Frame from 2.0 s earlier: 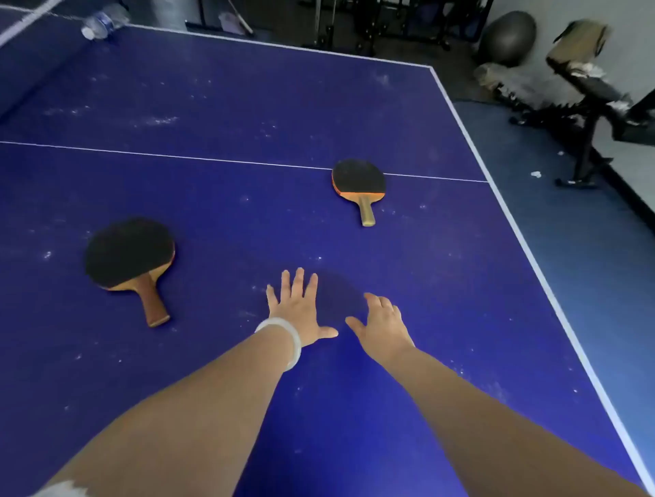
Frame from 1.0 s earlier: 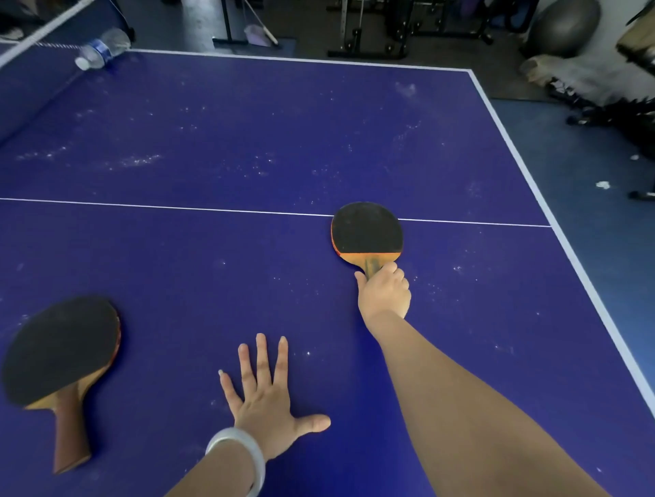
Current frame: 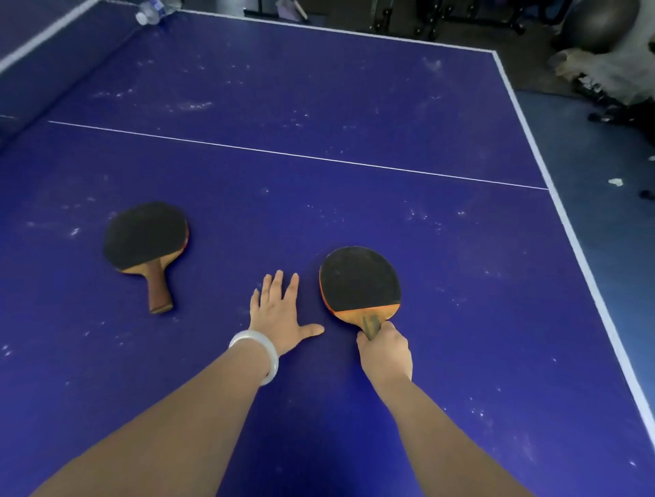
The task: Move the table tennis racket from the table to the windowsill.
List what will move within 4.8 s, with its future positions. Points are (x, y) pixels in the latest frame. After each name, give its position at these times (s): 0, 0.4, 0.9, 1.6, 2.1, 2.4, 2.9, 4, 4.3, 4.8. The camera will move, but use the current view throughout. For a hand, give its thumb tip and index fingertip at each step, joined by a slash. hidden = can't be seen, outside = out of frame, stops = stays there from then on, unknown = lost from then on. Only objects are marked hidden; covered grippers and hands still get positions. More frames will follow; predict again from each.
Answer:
black paddle with pale wooden handle: (360, 287) (264, 269) (243, 256) (242, 255) (227, 283) (209, 312) outside hidden hidden hidden
black paddle with reddish-brown handle: (147, 243) (147, 243) (145, 241) (167, 254) (142, 297) (117, 341) outside hidden hidden hidden
left hand: (322, 322)/(293, 270) (205, 335)/(159, 318) (177, 274)/(137, 295) (165, 292)/(147, 302) (134, 354)/(121, 357) (104, 415)/(85, 425) outside unknown
right hand: (362, 332)/(373, 338) (266, 316)/(281, 319) (242, 297)/(261, 304) (243, 293)/(262, 304) (230, 324)/(252, 331) (216, 362)/(241, 365) outside/(67, 495) unknown

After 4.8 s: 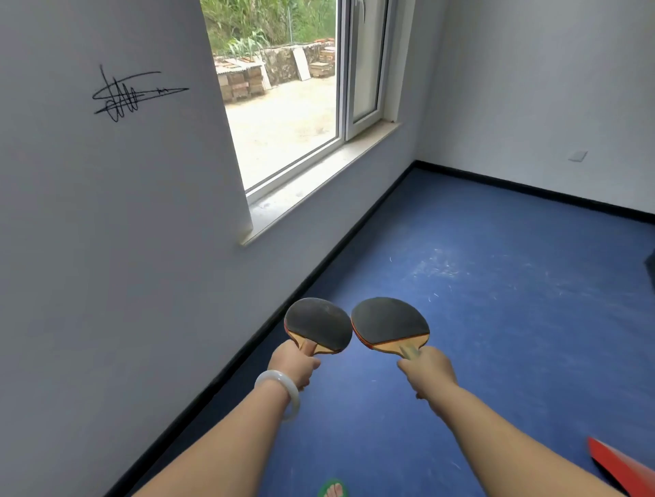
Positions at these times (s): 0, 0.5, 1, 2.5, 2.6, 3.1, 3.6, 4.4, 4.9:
black paddle with pale wooden handle: (391, 325) (379, 211) (334, 176) (268, 198) (267, 199) (265, 203) (265, 205) (265, 204) (267, 196)
black paddle with reddish-brown handle: (317, 326) (325, 235) (300, 204) (262, 225) (262, 227) (273, 234) stops
left hand: (312, 363)/(304, 362) (324, 250)/(320, 252) (310, 209)/(307, 213) (282, 212)/(276, 217) (282, 214)/(274, 219) (279, 221)/(273, 221) (279, 221)/(274, 220) (280, 220)/(275, 218) (273, 205)/(265, 208)
right hand: (408, 366)/(414, 370) (388, 236)/(393, 239) (345, 190)/(352, 191) (283, 201)/(288, 199) (281, 202)/(287, 202) (283, 210)/(287, 210) (283, 212)/(285, 211) (283, 211)/(286, 210) (277, 195)/(278, 195)

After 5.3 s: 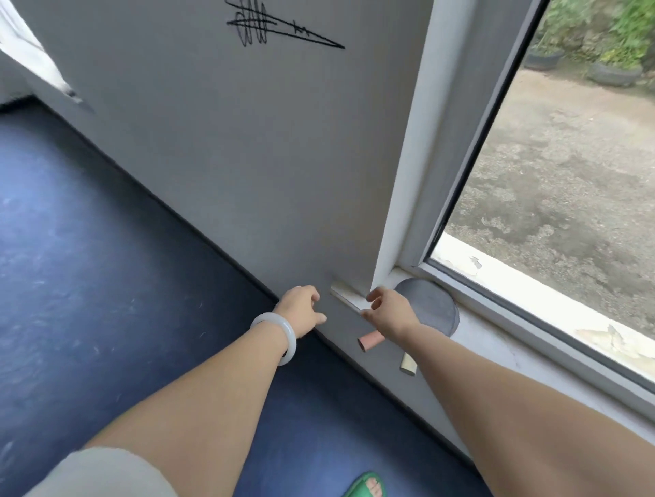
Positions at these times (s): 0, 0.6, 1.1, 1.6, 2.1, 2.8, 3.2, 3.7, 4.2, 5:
left hand: (323, 315)/(317, 298) (17, 483)/outside outside unknown
right hand: (363, 310)/(369, 300) (104, 409)/(123, 376) outside outside unknown

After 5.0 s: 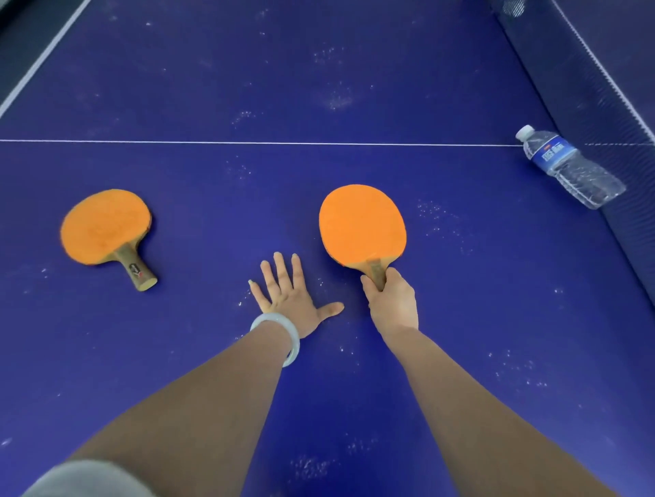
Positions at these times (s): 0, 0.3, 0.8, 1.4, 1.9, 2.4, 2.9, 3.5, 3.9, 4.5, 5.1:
orange paddle: (362, 230) (326, 254) (220, 232) (216, 227) (220, 226) (228, 267) (88, 387) outside hidden hidden hidden
orange paddle with smudged rubber: (107, 229) (107, 229) (107, 229) (107, 221) (125, 237) (108, 287) outside hidden hidden hidden hidden
left hand: (344, 301)/(293, 254) (313, 306)/(281, 270) (169, 282)/(124, 287) (149, 248)/(116, 269) (146, 282)/(129, 296) (135, 346)/(118, 354) outside outside unknown
right hand: (366, 276)/(375, 290) (332, 306)/(342, 317) (228, 281)/(237, 287) (226, 273)/(237, 281) (228, 274)/(239, 281) (239, 318)/(246, 324) (141, 433)/(158, 429) outside unknown

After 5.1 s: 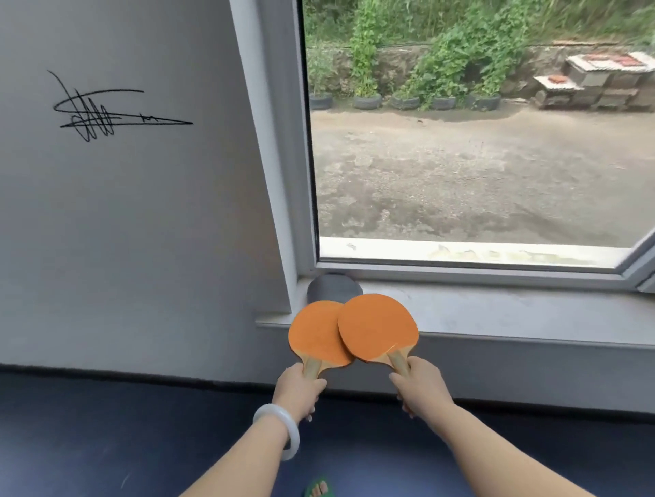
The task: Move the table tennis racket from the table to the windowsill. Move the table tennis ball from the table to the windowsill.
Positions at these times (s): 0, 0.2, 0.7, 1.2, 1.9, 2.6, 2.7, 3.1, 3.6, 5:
orange paddle: (378, 328) (359, 299) (344, 282) (339, 282) (329, 285) (327, 283) (328, 284) (327, 283) (329, 281) hidden
orange paddle with smudged rubber: (319, 335) (310, 304) (310, 285) (307, 287) (308, 305) (310, 311) (310, 311) (310, 310) (300, 324) hidden
left hand: (317, 382)/(314, 383) (309, 344)/(307, 345) (318, 318)/(313, 317) (320, 315)/(309, 312) (318, 319)/(311, 312) (314, 321)/(307, 308) (313, 321)/(306, 307) (308, 321)/(303, 307) (258, 332)/(250, 325) unknown
right hand: (402, 379)/(399, 382) (380, 341)/(379, 345) (360, 315)/(359, 319) (348, 318)/(352, 320) (335, 313)/(345, 317) (334, 316)/(342, 315) (335, 316)/(343, 315) (337, 305)/(348, 310) (298, 314)/(303, 313) unknown

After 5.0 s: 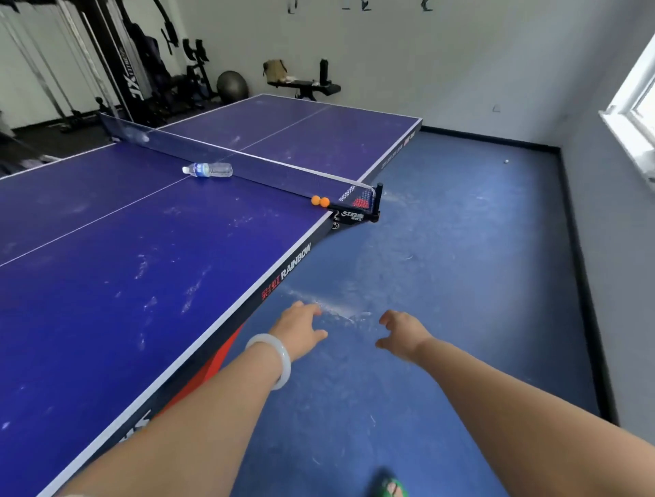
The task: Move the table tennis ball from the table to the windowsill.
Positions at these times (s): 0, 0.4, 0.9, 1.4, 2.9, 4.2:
orange table tennis ball: (315, 200) (315, 200) (315, 200) (315, 200) (360, 227) outside
orange table tennis ball: (324, 202) (324, 202) (324, 202) (324, 202) (378, 230) outside
left hand: (324, 329)/(318, 312) (318, 250)/(312, 242) (302, 208)/(298, 202) (309, 202)/(306, 190) (361, 228)/(366, 223) outside
right hand: (377, 343)/(382, 322) (356, 255)/(360, 247) (332, 214)/(338, 210) (321, 202)/(328, 194) (373, 231)/(376, 227) outside

